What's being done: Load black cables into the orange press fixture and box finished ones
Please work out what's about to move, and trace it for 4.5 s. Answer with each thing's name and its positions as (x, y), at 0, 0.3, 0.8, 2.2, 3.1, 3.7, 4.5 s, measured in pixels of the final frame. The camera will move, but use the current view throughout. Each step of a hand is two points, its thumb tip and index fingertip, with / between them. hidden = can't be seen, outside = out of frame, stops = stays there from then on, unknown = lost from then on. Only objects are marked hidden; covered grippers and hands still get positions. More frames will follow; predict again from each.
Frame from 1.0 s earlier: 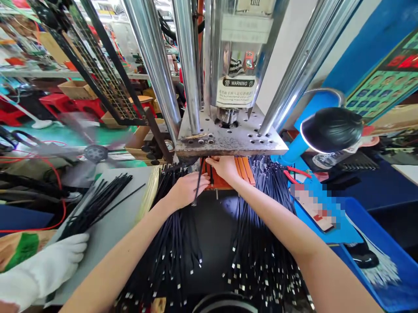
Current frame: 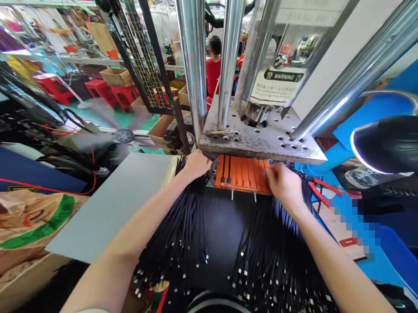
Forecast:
black flat cable: hidden hidden (234, 206) (232, 183) (235, 169) stops
black flat cable: hidden hidden (254, 190) (248, 185) (241, 170) stops
black flat cable: hidden hidden hidden hidden hidden (198, 198) (255, 215)
black flat cable: hidden hidden hidden hidden hidden (269, 211) (276, 217)
left hand: (209, 159)/(205, 158) (197, 165)/(194, 168) (248, 170)/(250, 172) (234, 193)/(242, 186) (229, 149)/(229, 146) (205, 170)/(200, 172) (289, 187)/(281, 191)
right hand: (264, 170)/(264, 172) (274, 190)/(279, 197) (252, 190)/(249, 198) (239, 161)/(239, 168) (262, 166)/(261, 165) (273, 189)/(274, 194) (279, 190)/(281, 197)

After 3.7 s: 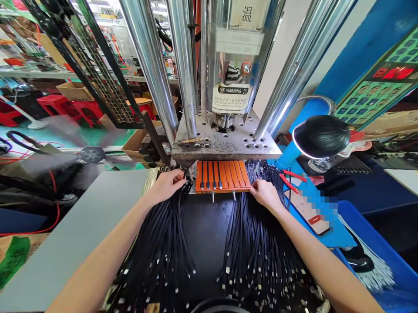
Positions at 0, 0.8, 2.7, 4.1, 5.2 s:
black flat cable: (182, 209) (234, 214) (228, 176) stops
black flat cable: (251, 209) (248, 212) (232, 174) hidden hidden
black flat cable: hidden hidden hidden (240, 186) (244, 174)
black flat cable: hidden hidden hidden (252, 190) (254, 166)
left hand: (186, 179)/(181, 183) (255, 183)/(251, 188) (232, 153)/(228, 147) (260, 166)/(258, 172) (260, 166)/(260, 156)
right hand: (253, 187)/(254, 191) (248, 188)/(253, 193) (239, 165)/(238, 166) (259, 170)/(258, 172) (244, 161)/(245, 168)

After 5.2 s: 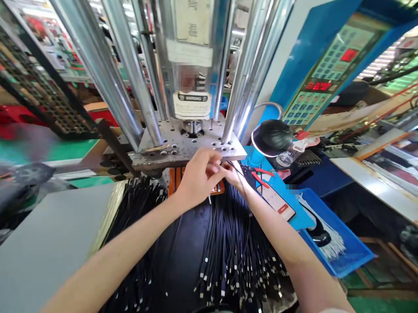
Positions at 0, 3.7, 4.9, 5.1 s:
black flat cable: (225, 170) (221, 182) stops
black flat cable: hidden hidden (173, 229) (182, 193)
black flat cable: hidden hidden (204, 193) (195, 196)
left hand: (225, 170)/(224, 160) (126, 264)/(128, 252) (184, 193)/(191, 189) (183, 180)/(188, 182)
right hand: (216, 165)/(219, 172) (254, 212)/(251, 205) (207, 221)/(203, 222) (195, 207)/(194, 195)

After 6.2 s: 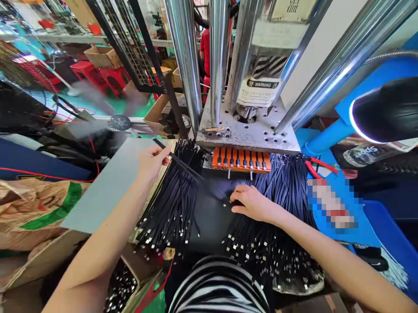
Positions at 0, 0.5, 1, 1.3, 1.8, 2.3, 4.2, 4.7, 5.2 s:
bundle of black cables: hidden hidden hidden hidden hidden hidden (242, 153) (282, 179) (139, 189)
left hand: (171, 147)/(167, 154) (165, 153)/(153, 148) unknown
right hand: (233, 208)/(234, 206) (248, 214)/(248, 218) (297, 193)/(292, 192) (302, 191)/(305, 189) (319, 192)/(314, 191) (318, 199)/(313, 198) unknown

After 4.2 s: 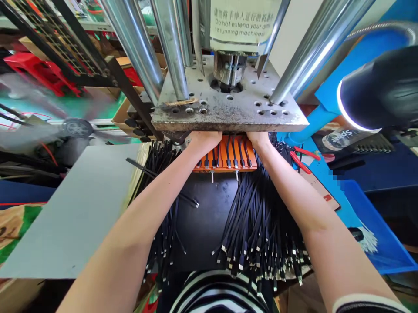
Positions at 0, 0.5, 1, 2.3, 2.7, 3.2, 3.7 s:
black flat cable: (161, 182) (161, 182) (161, 182) (173, 173) (167, 154) (200, 156) (200, 151)
black flat cable: hidden (155, 188) (155, 188) (215, 110) (217, 163) (207, 155) (208, 153)
bundle of black cables: (225, 152) (270, 179) (84, 230) (73, 201) stops
left hand: (222, 128)/(222, 121) (293, 196)/(287, 194) (84, 254)/(107, 222) (185, 157)/(191, 156) (204, 175)/(209, 161) (207, 141)/(210, 135) unknown

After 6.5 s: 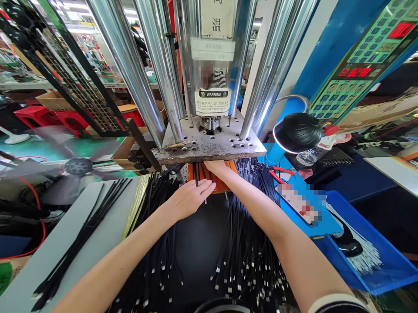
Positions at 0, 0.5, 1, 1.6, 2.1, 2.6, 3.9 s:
black flat cable: hidden hidden hidden (174, 225) (220, 212) (220, 179) (217, 175)
black flat cable: hidden hidden hidden (249, 213) (235, 207) (225, 181) (222, 175)
left hand: (202, 194)/(214, 187) (210, 174)/(212, 168) (186, 171)/(185, 170) (181, 188)/(178, 192) (241, 173)/(235, 186) (234, 150)/(236, 138) (210, 155)/(209, 152)
right hand: (196, 155)/(197, 150) (212, 170)/(214, 171) (236, 172)/(241, 174) (244, 184)/(249, 186) (231, 180)/(234, 187) (219, 168)/(226, 176) (230, 168)/(228, 168)

